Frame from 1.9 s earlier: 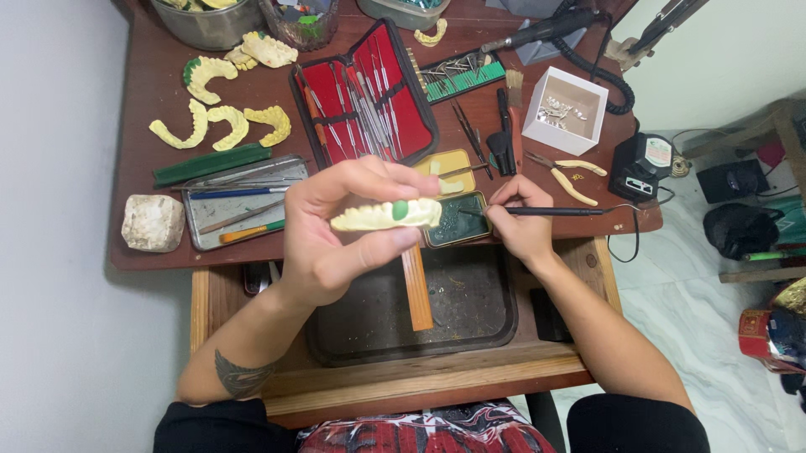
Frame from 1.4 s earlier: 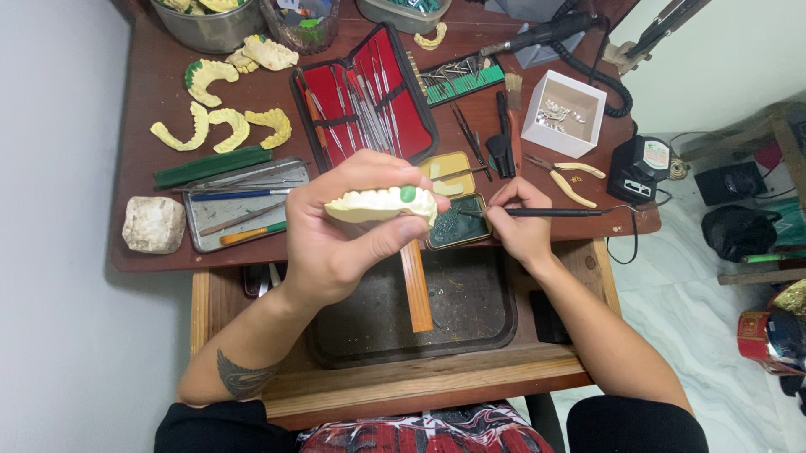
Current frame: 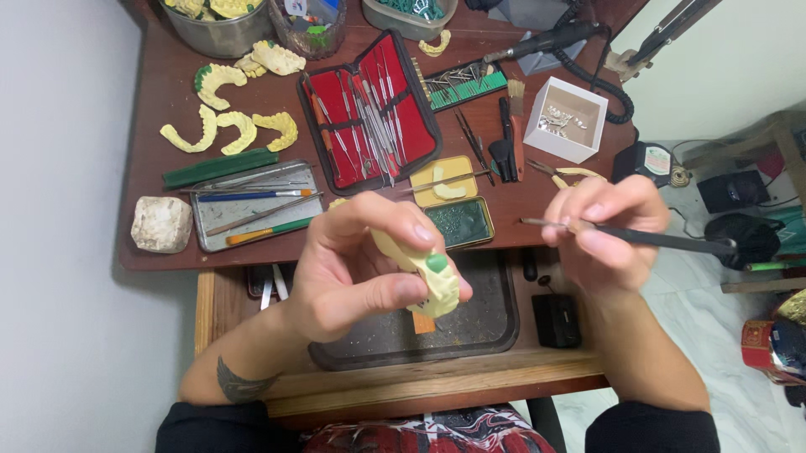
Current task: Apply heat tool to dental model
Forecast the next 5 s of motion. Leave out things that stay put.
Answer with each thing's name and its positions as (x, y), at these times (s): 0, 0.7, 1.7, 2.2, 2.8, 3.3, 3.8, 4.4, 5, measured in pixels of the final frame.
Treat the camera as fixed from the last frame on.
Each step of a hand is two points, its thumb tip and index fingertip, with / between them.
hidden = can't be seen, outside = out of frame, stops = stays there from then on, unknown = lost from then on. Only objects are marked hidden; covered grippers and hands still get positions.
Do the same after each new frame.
yellow plaster dental model with green wax tooth: (422, 267) (429, 362) (428, 379) (428, 382) (428, 385) stops
black corded electric wax pen: (626, 235) (626, 334) (617, 353) (616, 353) (617, 355) (618, 355) (618, 358) stops
left hand: (422, 290)/(421, 248) (437, 374)/(451, 328) (431, 403)/(461, 357) (431, 406)/(460, 358) (432, 417)/(462, 363) (432, 418)/(461, 365) (431, 420)/(462, 367) stops
right hand: (582, 234)/(595, 219) (591, 351)/(601, 320) (576, 368)/(575, 345) (574, 370)/(577, 348) (573, 369)/(575, 348) (575, 370)/(576, 348) (576, 372)/(573, 350) (577, 377)/(579, 356) (577, 382)/(581, 356)

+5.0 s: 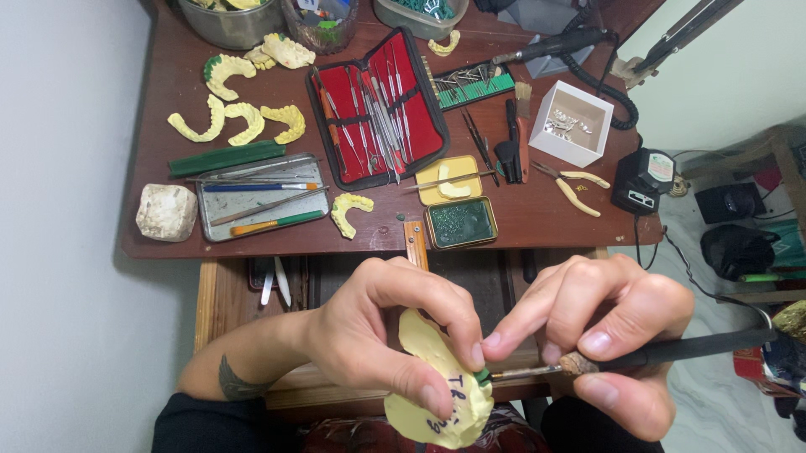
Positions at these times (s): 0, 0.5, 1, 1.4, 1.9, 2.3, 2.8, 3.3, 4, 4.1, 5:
yellow plaster dental model with green wax tooth: (441, 380) (441, 381) (441, 381) (441, 382) (440, 384) (438, 383) (439, 380) (451, 379) (418, 307) (407, 291) (408, 199)
black corded electric wax pen: (631, 357) (631, 356) (632, 357) (631, 357) (631, 359) (635, 354) (641, 354) (646, 353) (567, 217) (549, 215) (530, 215)
left hand: (443, 414)/(472, 363) (442, 413)/(473, 363) (442, 413)/(473, 363) (443, 414)/(474, 363) (443, 420)/(474, 365) (437, 431)/(470, 359) (438, 443)/(459, 365) (442, 399)/(460, 343) (417, 377)/(422, 259) (400, 351)/(419, 246) (410, 234)/(430, 180)
right hand: (589, 375)/(595, 349) (589, 375)/(594, 348) (589, 375)/(591, 348) (587, 373)/(588, 349) (586, 375)/(592, 353) (597, 373)/(599, 344) (609, 376)/(612, 342) (618, 374)/(620, 339) (500, 211)/(521, 212) (492, 209)/(508, 211) (481, 208)/(491, 212)

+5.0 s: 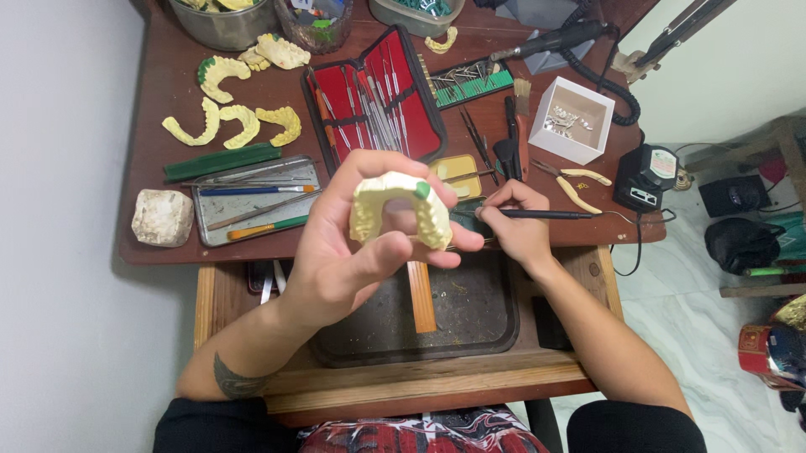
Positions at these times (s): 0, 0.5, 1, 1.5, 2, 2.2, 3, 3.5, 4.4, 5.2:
yellow plaster dental model with green wax tooth: (401, 205) (392, 228) (393, 232) (415, 274) (423, 308) (419, 313) (426, 330) (430, 331) (432, 342) (433, 347)
black corded electric wax pen: (530, 214) (530, 214) (529, 215) (529, 215) (529, 216) (534, 215) (637, 343) (628, 352) stops
left hand: (402, 243)/(424, 184) (418, 245)/(414, 218) (424, 254)/(417, 225) (474, 282)/(452, 242) (472, 319)/(451, 279) (465, 324)/(449, 283) (484, 354)/(466, 300) (487, 352)/(469, 299) (486, 367)/(469, 309) (487, 367)/(471, 314)
right hand: (480, 208)/(491, 211) (479, 207)/(491, 211) (480, 209)/(491, 211) (480, 209)/(490, 211) (479, 208)/(490, 211) (484, 208)/(493, 209) (597, 350)/(612, 329) (578, 356)/(600, 338) stops

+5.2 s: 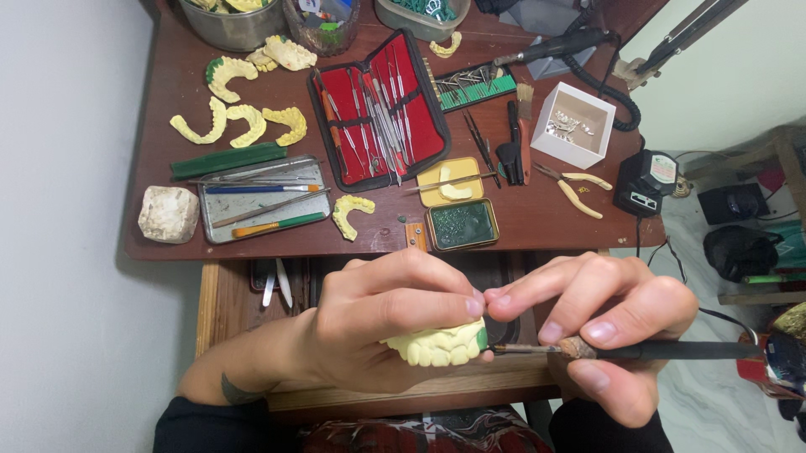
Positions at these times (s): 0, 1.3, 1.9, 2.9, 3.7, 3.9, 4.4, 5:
yellow plaster dental model with green wax tooth: (437, 344) (439, 349) (440, 353) (442, 359) (443, 363) stops
left hand: (490, 364)/(475, 311) (493, 371)/(474, 317) (491, 371)/(478, 318) (488, 377)/(478, 325) (491, 380)/(479, 327) (491, 384)/(479, 332) stops
right hand: (583, 358)/(596, 337) (591, 364)/(606, 344) (592, 362)/(606, 342) (589, 367)/(603, 348) stops

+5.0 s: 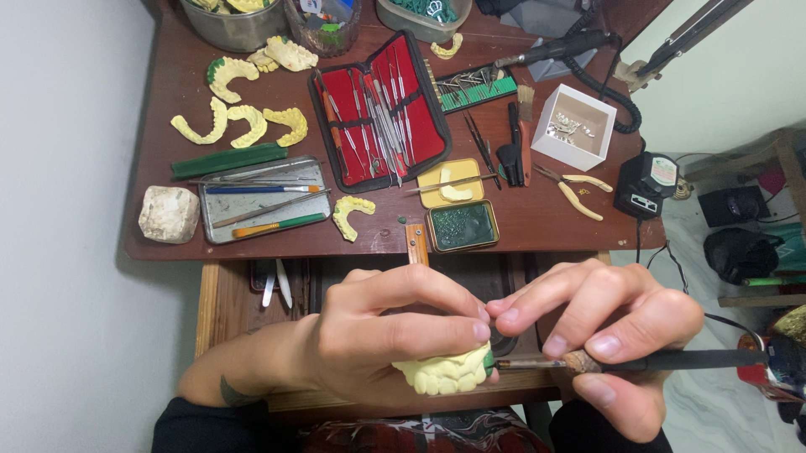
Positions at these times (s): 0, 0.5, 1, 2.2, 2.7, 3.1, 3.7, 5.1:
yellow plaster dental model with green wax tooth: (443, 369) (443, 369) (443, 371) (448, 382) (445, 379) (438, 371) (407, 345) (433, 243)
black corded electric wax pen: (631, 362) (631, 362) (631, 364) (653, 350) (690, 333) (632, 260) (545, 233) (534, 228)
left hand: (486, 389)/(479, 337) (482, 389)/(480, 338) (484, 387)/(480, 340) (472, 368)/(480, 349) (468, 360)/(473, 355) (460, 366)/(469, 354) (458, 340)/(432, 307) (399, 258)/(451, 230)
right hand: (591, 372)/(606, 353) (591, 372)/(606, 353) (591, 374)/(605, 355) (626, 360)/(634, 338) (664, 340)/(679, 311) (574, 250)/(592, 236) (482, 224)/(494, 224) (482, 222)/(493, 225)

